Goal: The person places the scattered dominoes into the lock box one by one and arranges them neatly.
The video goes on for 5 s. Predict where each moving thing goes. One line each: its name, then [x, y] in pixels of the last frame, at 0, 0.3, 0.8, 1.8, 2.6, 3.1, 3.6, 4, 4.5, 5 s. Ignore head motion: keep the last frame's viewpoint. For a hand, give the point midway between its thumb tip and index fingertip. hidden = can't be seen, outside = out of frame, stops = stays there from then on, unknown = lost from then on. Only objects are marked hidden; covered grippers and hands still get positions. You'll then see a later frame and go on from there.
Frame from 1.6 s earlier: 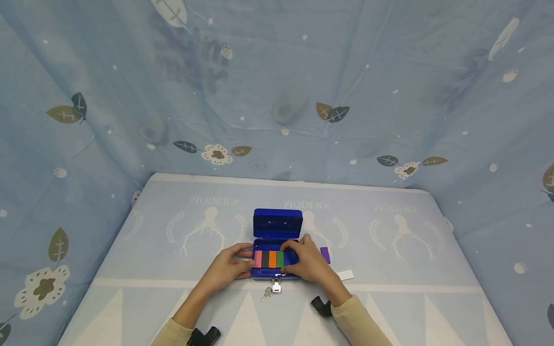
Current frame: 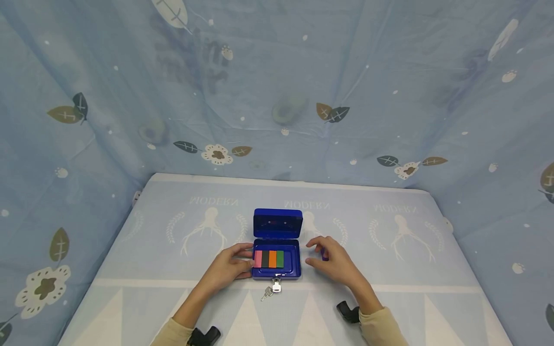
purple domino: [325, 254] [325, 254] [326, 255] [325, 255] [324, 254] [318, 253] [309, 253] [298, 254] [290, 257] [288, 258]
right hand: [305, 254] [312, 255] [321, 254] [325, 257] [323, 257] [318, 256] [308, 256] [295, 257] [288, 260] [287, 260]

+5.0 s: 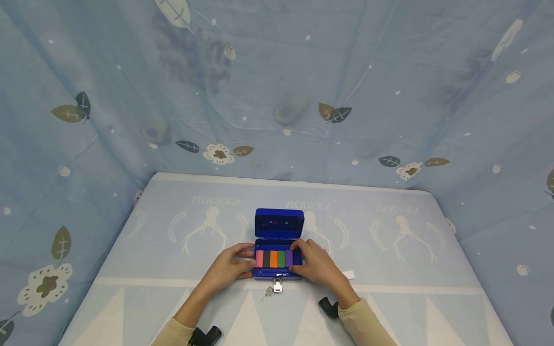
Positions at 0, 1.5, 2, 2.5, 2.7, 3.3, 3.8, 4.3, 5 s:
right hand: [288, 261] [294, 258] [307, 256] [325, 255] [332, 258] [346, 271] [345, 276] stops

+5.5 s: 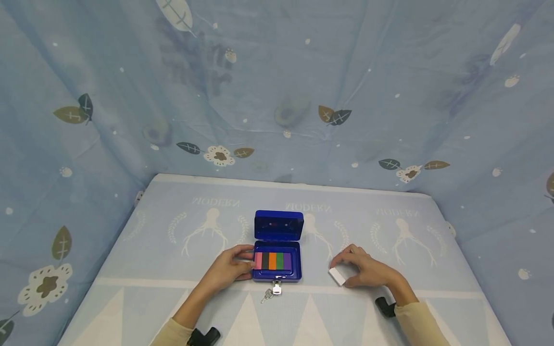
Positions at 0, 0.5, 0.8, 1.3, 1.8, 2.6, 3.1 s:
white domino: [337, 276] [328, 271] [321, 269] [306, 264] [294, 262] [293, 262] hidden
right hand: [336, 277] [327, 273] [321, 271] [306, 267] [294, 265] [293, 264] unknown

